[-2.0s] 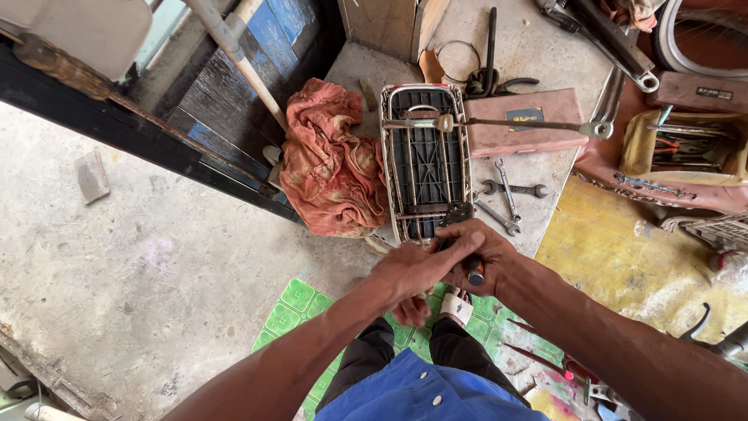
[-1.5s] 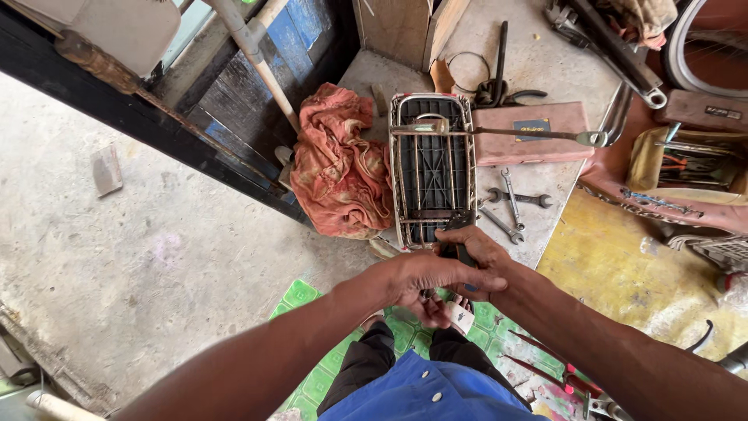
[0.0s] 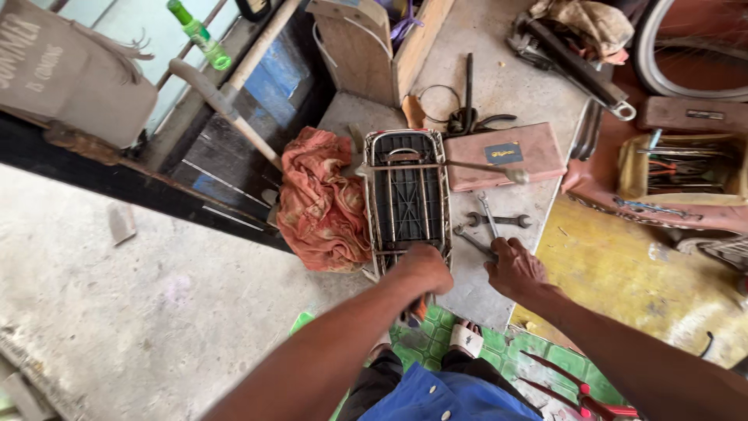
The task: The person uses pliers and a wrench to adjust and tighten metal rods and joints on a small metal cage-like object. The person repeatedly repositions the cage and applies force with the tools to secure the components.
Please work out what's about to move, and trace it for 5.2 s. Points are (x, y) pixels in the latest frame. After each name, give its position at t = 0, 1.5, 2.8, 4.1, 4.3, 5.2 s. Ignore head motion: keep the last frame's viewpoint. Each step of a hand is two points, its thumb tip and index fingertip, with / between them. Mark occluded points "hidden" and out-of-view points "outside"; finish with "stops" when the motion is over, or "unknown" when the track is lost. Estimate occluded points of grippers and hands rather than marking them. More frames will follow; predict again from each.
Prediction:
metal bicycle rack with padded seat: (408, 201) (389, 199) stops
locking pliers: (417, 306) (363, 246) (369, 250) (377, 248) stops
grey open-end wrench: (476, 243) (422, 216) (420, 235) (413, 211) (416, 201) (424, 231)
left hand: (436, 282)/(425, 275) (363, 265)/(353, 255) (369, 268)/(361, 265) (370, 266)/(363, 265) (369, 266)/(362, 262) (369, 264)/(365, 258)
right hand: (486, 264)/(495, 250) (431, 203)/(427, 207) (427, 228)/(426, 231) (412, 183)/(424, 194) (414, 173)/(422, 185) (425, 215)/(427, 226)

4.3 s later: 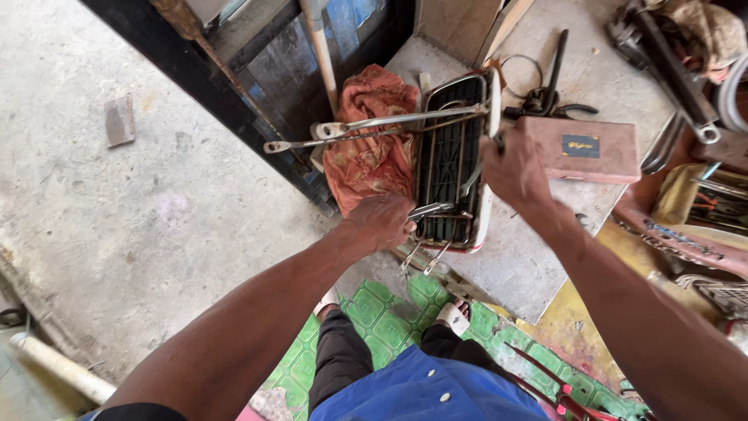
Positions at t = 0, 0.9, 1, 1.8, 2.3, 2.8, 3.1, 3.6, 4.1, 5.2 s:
grey open-end wrench: (477, 172) (488, 204) (488, 200) (472, 163) (488, 201) (484, 191) (463, 184) (490, 190) (488, 201) (501, 196)
right hand: (487, 141)/(488, 157) (497, 188)/(492, 200) (496, 185)/(489, 200) (476, 131)/(475, 151) (501, 187)/(495, 198) (498, 174)/(492, 191) (459, 154)/(467, 175) (506, 165)/(500, 181) (496, 185)/(493, 198) (517, 183)/(508, 198)

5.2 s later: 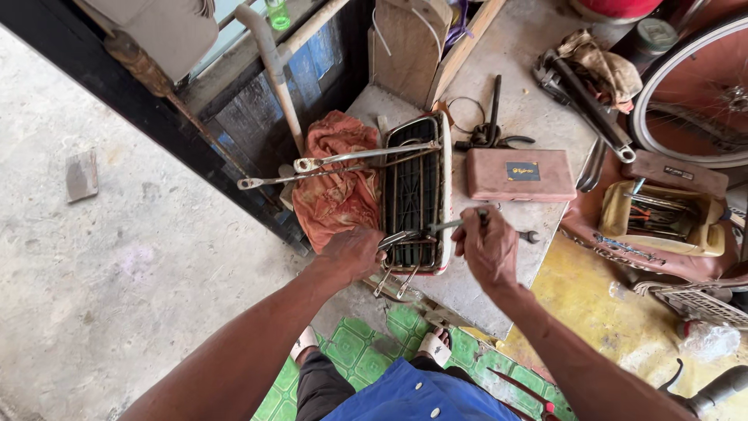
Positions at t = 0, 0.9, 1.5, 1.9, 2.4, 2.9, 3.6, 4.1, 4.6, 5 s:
grey open-end wrench: (457, 222) (450, 235) (446, 235) (428, 214) (452, 227) (439, 220) (449, 230) (436, 206) (450, 228) (445, 225)
right hand: (469, 209)/(463, 223) (462, 229)/(454, 236) (457, 224)/(452, 232) (431, 191)/(435, 206) (466, 211)/(461, 225) (451, 196)/(451, 210) (462, 216)/(455, 233) (438, 180)/(443, 195) (463, 214)/(456, 229) (459, 211)/(452, 231)

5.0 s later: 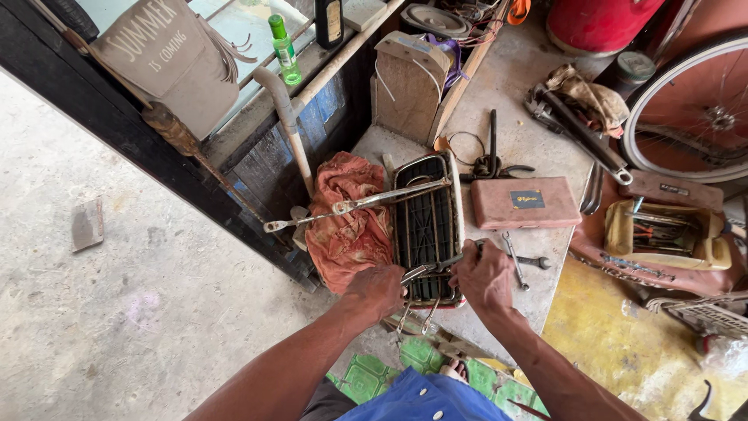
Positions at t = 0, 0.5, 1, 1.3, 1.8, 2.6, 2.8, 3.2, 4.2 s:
grey open-end wrench: (458, 258) (456, 256) (448, 236) (467, 260) (462, 258) (436, 245) (445, 245) (441, 228) (464, 254)
right hand: (471, 244)/(465, 264) (469, 239)/(467, 252) (443, 206)/(455, 228) (481, 245)/(476, 259) (475, 243)/(469, 257) (425, 218)/(437, 230) (442, 213)/(451, 232) (441, 197)/(452, 193) (475, 237)/(473, 251)

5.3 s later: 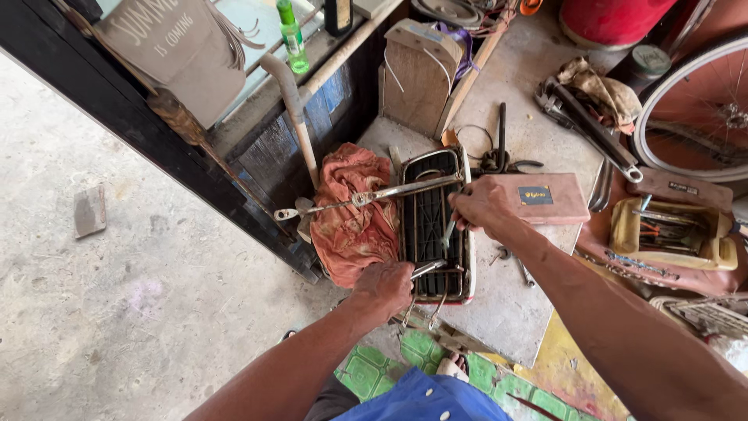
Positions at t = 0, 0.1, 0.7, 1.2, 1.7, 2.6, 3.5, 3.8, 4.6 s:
grey open-end wrench: (452, 221) (453, 214) (473, 258) (468, 254) (467, 248) (461, 248) (473, 255) (472, 259) (476, 245)
left hand: (403, 290)/(399, 284) (404, 286)/(401, 280) (404, 287)/(398, 284) (403, 286)/(400, 283) (404, 289)/(399, 284) (403, 287)/(400, 284) (407, 296)/(400, 289) (404, 291)/(402, 288) (410, 280)/(409, 270)
right hand: (455, 196)/(458, 205) (453, 195)/(456, 205) (486, 259)/(483, 254) (480, 247)/(478, 250) (476, 234)/(475, 243) (470, 229)/(469, 245) (484, 237)/(480, 254) (479, 246)/(476, 258) (484, 227)/(479, 239)

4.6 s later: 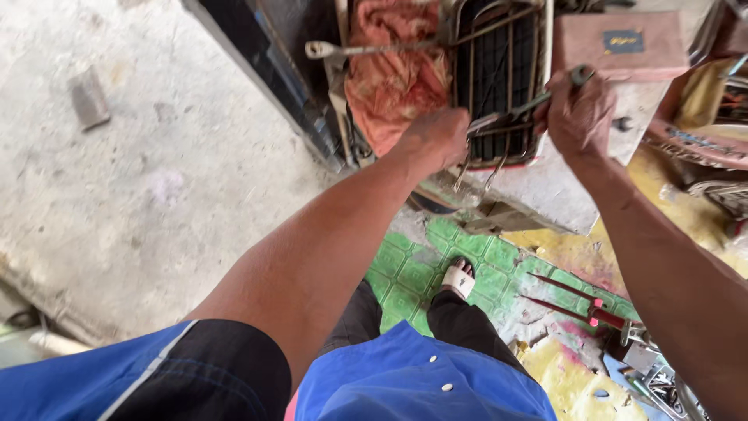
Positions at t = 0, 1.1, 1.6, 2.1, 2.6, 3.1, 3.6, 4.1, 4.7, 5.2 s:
grey open-end wrench: (542, 98) (518, 83) (544, 104) (534, 103) (508, 84) (526, 72) (540, 99) (521, 92) (507, 92) (511, 81)
right hand: (558, 72)/(547, 91) (519, 46)/(527, 65) (562, 85)/(549, 103) (549, 86)/(538, 103) (510, 63)/(517, 72) (541, 31)/(534, 57) (557, 75)/(545, 94) (534, 66)/(526, 86) (506, 60)/(515, 86) (510, 33)/(520, 63)

